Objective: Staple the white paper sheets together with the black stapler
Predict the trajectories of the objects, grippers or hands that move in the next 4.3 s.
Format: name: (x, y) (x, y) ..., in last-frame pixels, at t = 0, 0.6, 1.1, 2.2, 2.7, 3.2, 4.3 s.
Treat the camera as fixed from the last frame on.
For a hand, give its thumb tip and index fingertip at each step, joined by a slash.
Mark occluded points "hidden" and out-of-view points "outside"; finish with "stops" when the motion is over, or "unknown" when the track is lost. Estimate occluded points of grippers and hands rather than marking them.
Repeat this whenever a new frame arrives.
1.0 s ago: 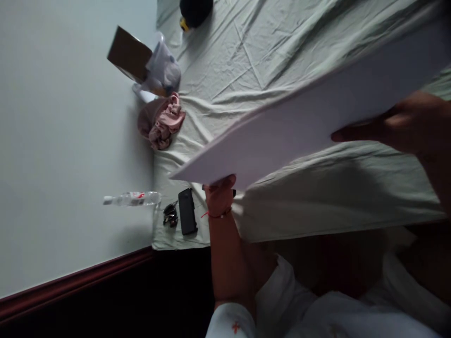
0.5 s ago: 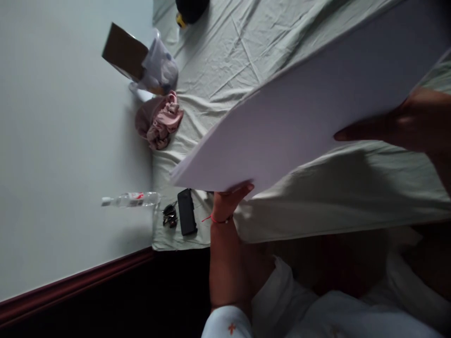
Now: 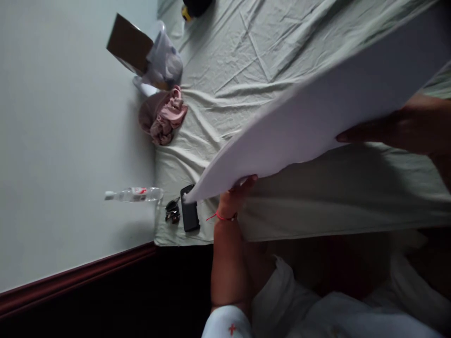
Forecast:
stack of white paper sheets: (310, 113) (300, 116) (312, 129) (308, 103) (318, 99) (300, 114) (299, 121)
black stapler: hidden (213, 185) (213, 185) (213, 185) (213, 185) hidden (230, 182)
left hand: (254, 178)/(247, 175) (251, 179)/(245, 172) (253, 174)/(246, 174) (255, 167)/(252, 175) (211, 177)/(208, 171) unknown
right hand: (348, 140)/(342, 122) (347, 130)/(343, 113) (345, 137)/(340, 115) (359, 120)/(353, 114) (360, 114)/(360, 106) (340, 128)/(340, 126) (339, 133)/(335, 131)

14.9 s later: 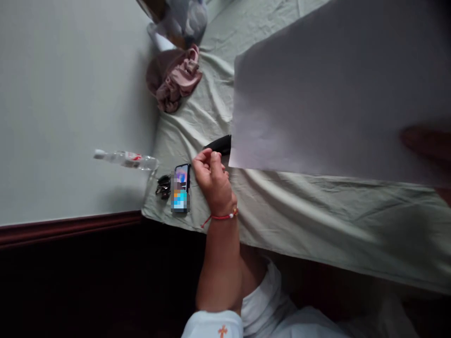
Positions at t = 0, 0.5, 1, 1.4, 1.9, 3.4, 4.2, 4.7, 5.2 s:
stack of white paper sheets: hidden (316, 136) (342, 108) (354, 98) (361, 92) (299, 106) (304, 123) (301, 175) (313, 139)
left hand: (216, 149)/(211, 150) (243, 164)/(235, 171) (253, 155)/(246, 167) (252, 159)/(243, 169) (246, 157)/(240, 172) (212, 178)/(189, 176) (235, 189)/(217, 166) unknown

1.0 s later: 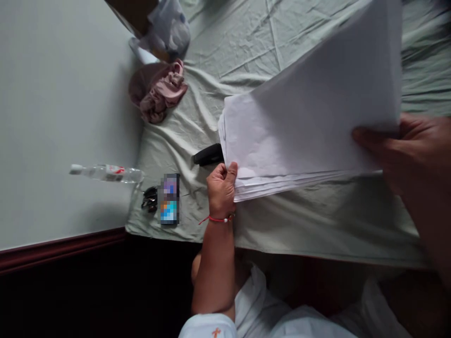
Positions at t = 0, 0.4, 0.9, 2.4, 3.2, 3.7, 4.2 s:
stack of white paper sheets: (310, 117) (317, 110) (322, 105) (272, 118) (279, 131) (281, 176) (289, 144)
left hand: (238, 161)/(234, 172) (237, 165)/(231, 175) (232, 163)/(228, 178) (200, 186)/(177, 185) (224, 194)/(204, 174) unknown
right hand: (360, 130)/(358, 135) (370, 124)/(365, 122) (370, 122)/(366, 123) (341, 164)/(339, 140) (340, 162)/(336, 149) (351, 172)/(342, 157) (362, 143)/(341, 147)

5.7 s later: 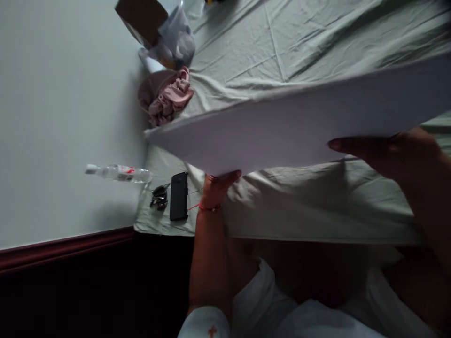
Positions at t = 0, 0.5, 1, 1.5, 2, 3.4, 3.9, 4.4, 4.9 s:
stack of white paper sheets: (292, 127) (294, 126) (295, 121) (286, 116) (313, 104) (307, 118) (306, 115) (308, 118) (307, 119)
black stapler: hidden hidden hidden (209, 158) (209, 158) (228, 160) (231, 165) (233, 170) (237, 174)
left hand: (240, 172)/(232, 161) (238, 169)/(226, 155) (241, 166)/(233, 154) (247, 163)/(239, 151) (209, 152)/(211, 149) (229, 160)/(231, 148) (234, 165)/(237, 151) (236, 171)/(240, 157) (238, 168)/(244, 163)

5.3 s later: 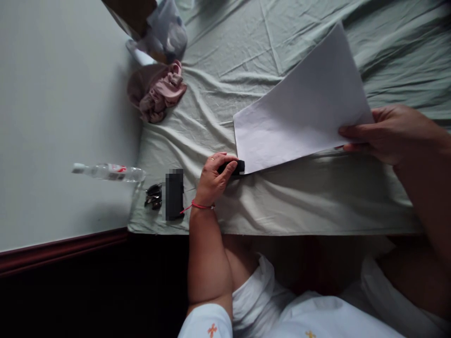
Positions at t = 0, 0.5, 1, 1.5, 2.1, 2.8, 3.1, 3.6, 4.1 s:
stack of white paper sheets: (304, 113) (305, 113) (305, 112) (309, 106) (311, 98) (301, 108) (315, 95) (331, 81) (332, 77)
black stapler: (233, 167) (233, 167) (236, 168) (232, 165) (209, 168) stops
left hand: (237, 162)/(239, 160) (239, 162)/(241, 159) (241, 164)/(243, 160) (243, 161)/(236, 159) (221, 153)/(205, 145) (243, 147)/(238, 154) (246, 140)/(243, 152) (251, 138)/(245, 152) (256, 145)/(247, 154)
right hand: (340, 133)/(340, 129) (342, 132)/(341, 129) (342, 132)/(341, 129) (344, 127)/(342, 124) (345, 125)/(345, 120) (350, 123)/(348, 117) (365, 109)/(363, 105) (377, 102)/(378, 101) (374, 102)/(374, 98)

